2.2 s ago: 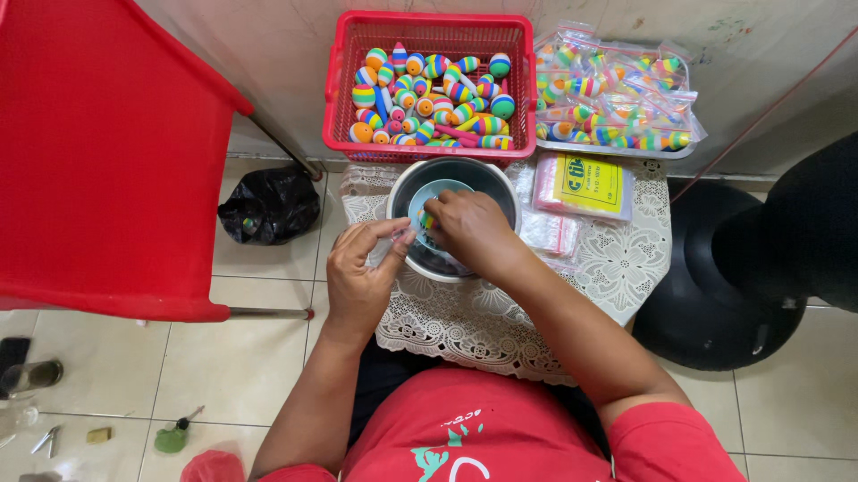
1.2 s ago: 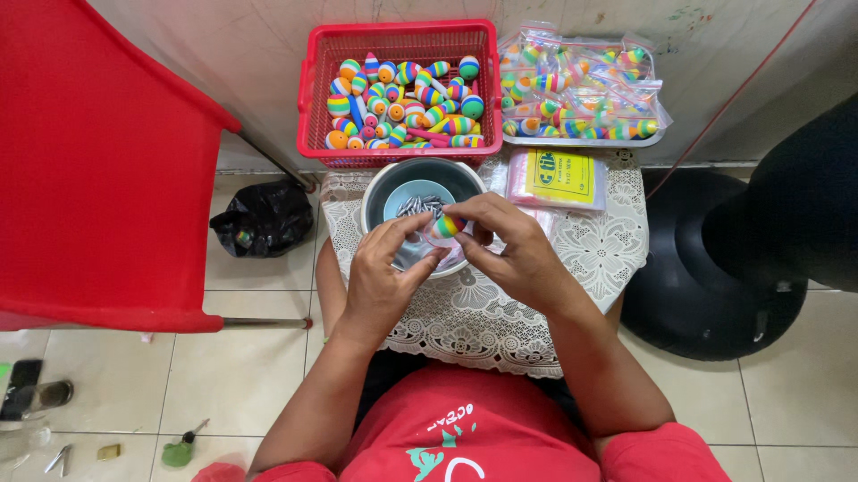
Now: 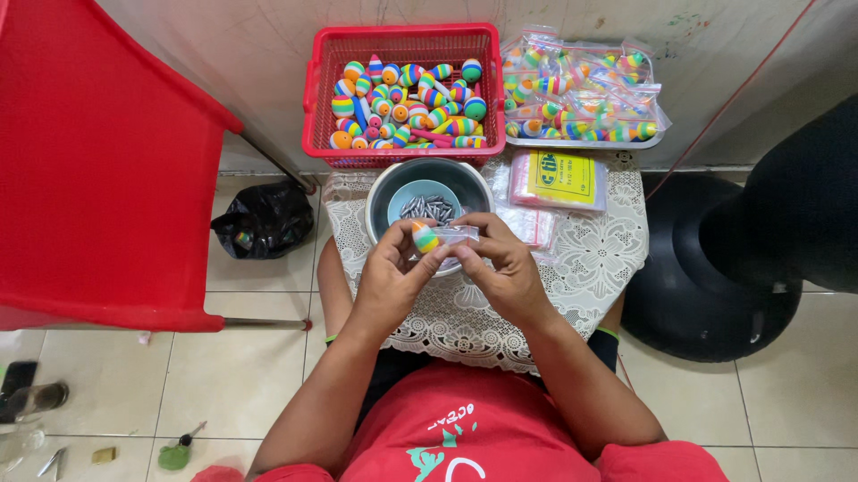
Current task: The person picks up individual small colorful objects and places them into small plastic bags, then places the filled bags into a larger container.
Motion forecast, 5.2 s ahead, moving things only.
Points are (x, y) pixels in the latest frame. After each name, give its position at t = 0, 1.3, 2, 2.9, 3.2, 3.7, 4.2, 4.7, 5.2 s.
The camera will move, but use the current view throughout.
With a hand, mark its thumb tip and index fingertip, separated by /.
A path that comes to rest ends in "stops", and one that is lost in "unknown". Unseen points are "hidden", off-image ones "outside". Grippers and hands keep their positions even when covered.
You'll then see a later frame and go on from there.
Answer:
rainbow striped float with orange tip: (425, 238) (421, 244) (411, 250) (426, 278) (438, 287) (458, 278) (452, 281) stops
small clear zip bag: (449, 237) (438, 248) (432, 254) (436, 265) (446, 273) (460, 268) (454, 272) stops
left hand: (447, 250)/(436, 223) (433, 244)/(428, 232) (420, 249)/(415, 239) (435, 256)/(433, 256) (451, 262)/(448, 260) (463, 258)/(463, 260) (459, 264)/(455, 268) (459, 269)/(457, 273) (450, 265)/(448, 269)
right hand: (457, 247)/(442, 250) (466, 244)/(449, 233) (448, 259)/(439, 250) (446, 271)/(437, 266) (458, 268)/(458, 254) (461, 269)/(461, 259) (458, 272)/(457, 267) (459, 278)/(459, 275) (457, 280)/(455, 279)

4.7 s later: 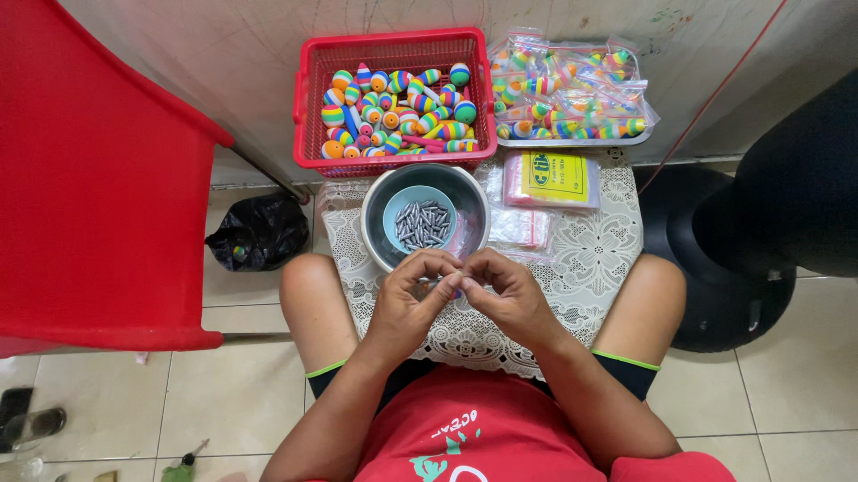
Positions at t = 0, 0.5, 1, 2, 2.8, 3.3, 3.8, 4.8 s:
rainbow striped float with orange tip: (454, 292) (449, 292) (436, 283) (448, 294) (443, 295) (448, 299) (447, 302) (435, 271)
left hand: (460, 274)/(458, 278) (450, 270)/(449, 274) (430, 258)/(430, 267) (456, 281)/(449, 280) (440, 270)/(450, 275) (452, 277)/(450, 277) (442, 273)/(445, 277) (457, 286)/(446, 263)
right hand: (460, 282)/(459, 280) (458, 284)/(456, 284) (458, 284)/(456, 287) (458, 281)/(457, 286) (461, 284)/(464, 292) (459, 283)/(456, 285) (461, 279)/(457, 283) (476, 265)/(473, 269)

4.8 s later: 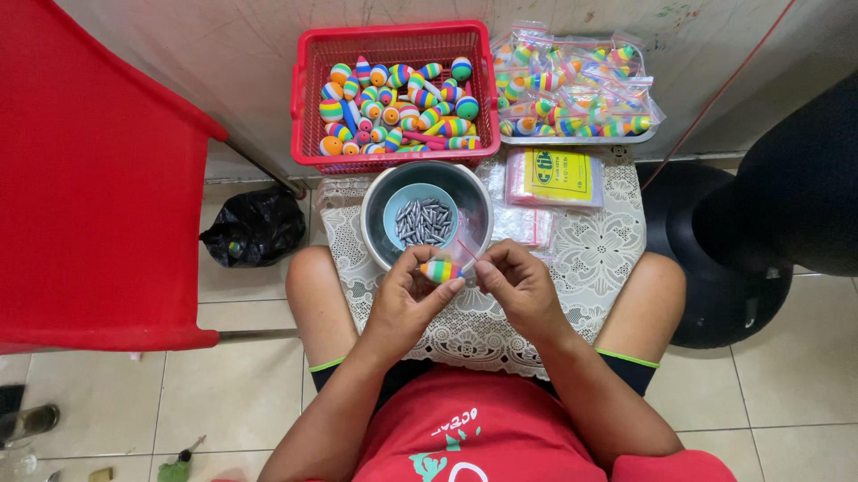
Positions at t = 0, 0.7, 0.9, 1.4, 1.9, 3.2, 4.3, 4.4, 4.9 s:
rainbow striped float with orange tip: (437, 270) (442, 278) (444, 279) (446, 273) (474, 257) (576, 24) hidden hidden hidden
small clear zip bag: (454, 270) (454, 275) (459, 273) (454, 272) (464, 256) (582, 22) hidden hidden hidden
left hand: (460, 286)/(448, 262) (461, 295)/(450, 268) (463, 294)/(453, 268) (463, 289)/(450, 265) (438, 255)/(421, 223) (396, 250)/(352, 208) stops
right hand: (479, 265)/(476, 268) (461, 279)/(460, 268) (462, 282)/(457, 266) (465, 277)/(458, 265) (490, 257)/(482, 247) (590, 13)/(592, 24) (590, 9)/(590, 14) (602, 7)/(597, 13) (530, 217)/(520, 211)

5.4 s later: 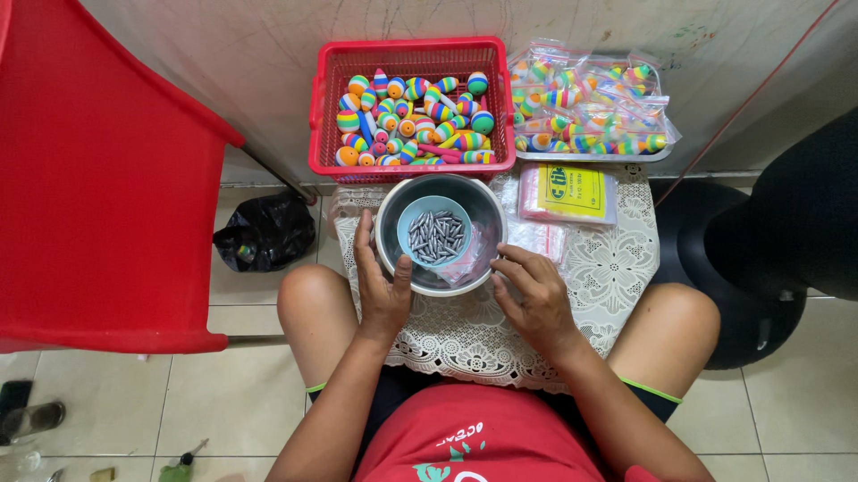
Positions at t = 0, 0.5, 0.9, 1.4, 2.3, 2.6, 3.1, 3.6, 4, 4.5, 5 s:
left hand: (405, 256)/(364, 215) (399, 251)/(370, 214) (398, 249)/(371, 215) (398, 250)/(371, 215) (397, 251)/(371, 216) (403, 254)/(380, 219) (449, 282)/(431, 267) stops
right hand: (493, 276)/(491, 264) (498, 276)/(491, 264) (497, 273)/(490, 264) (497, 270)/(491, 264) (494, 268)/(491, 266) (491, 260)/(489, 258) (446, 238)/(444, 235) (436, 233)/(430, 230) (428, 241)/(422, 229) (432, 231)/(420, 224) (436, 225)/(427, 219)

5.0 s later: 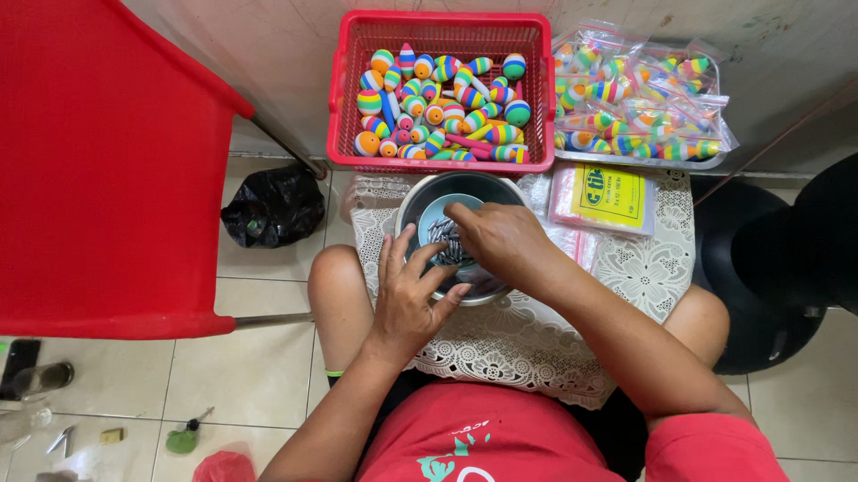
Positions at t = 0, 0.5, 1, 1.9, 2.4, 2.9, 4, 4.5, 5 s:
rainbow striped float with pink tip: (480, 64) (480, 64) (480, 64) hidden hidden hidden (485, 220) (485, 237) (465, 252)
left hand: (470, 285)/(456, 271) (467, 286)/(455, 264) (439, 279)/(392, 230) stops
right hand: (463, 225)/(453, 218) (523, 139)/(513, 123) (514, 85)/(509, 80) (480, 67)/(478, 67) (474, 49)/(473, 36) (499, 160)/(480, 135) (483, 240)/(466, 222) (472, 241)/(479, 213) (474, 236)/(489, 192)

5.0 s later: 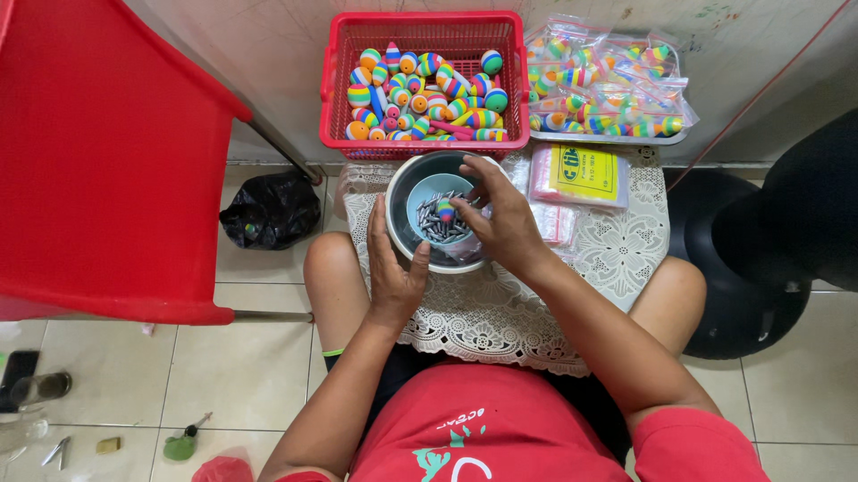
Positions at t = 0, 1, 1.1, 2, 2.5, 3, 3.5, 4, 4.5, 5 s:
rainbow striped float with pink tip: (445, 210) (460, 219) stops
small clear zip bag: hidden (456, 254) (458, 252) (462, 213) (458, 236) (457, 230) (467, 240) (474, 235) (454, 245) (458, 238)
left hand: (426, 245)/(380, 201) (471, 270)/(446, 266) (474, 272)/(448, 253) (450, 220)/(451, 218) (449, 215)/(444, 202) (428, 216)/(424, 204) (483, 254)/(468, 211) (465, 243)/(462, 239) (469, 253)/(443, 226) (439, 238)/(442, 243)
right hand: (455, 202)/(466, 159) (462, 263)/(474, 249) (464, 260)/(473, 252) (483, 223)/(477, 190) (475, 240)/(474, 235) (478, 229)/(474, 223) (483, 225)/(488, 262) (518, 223)/(512, 212) (477, 247)/(475, 236) (483, 244)/(480, 239)

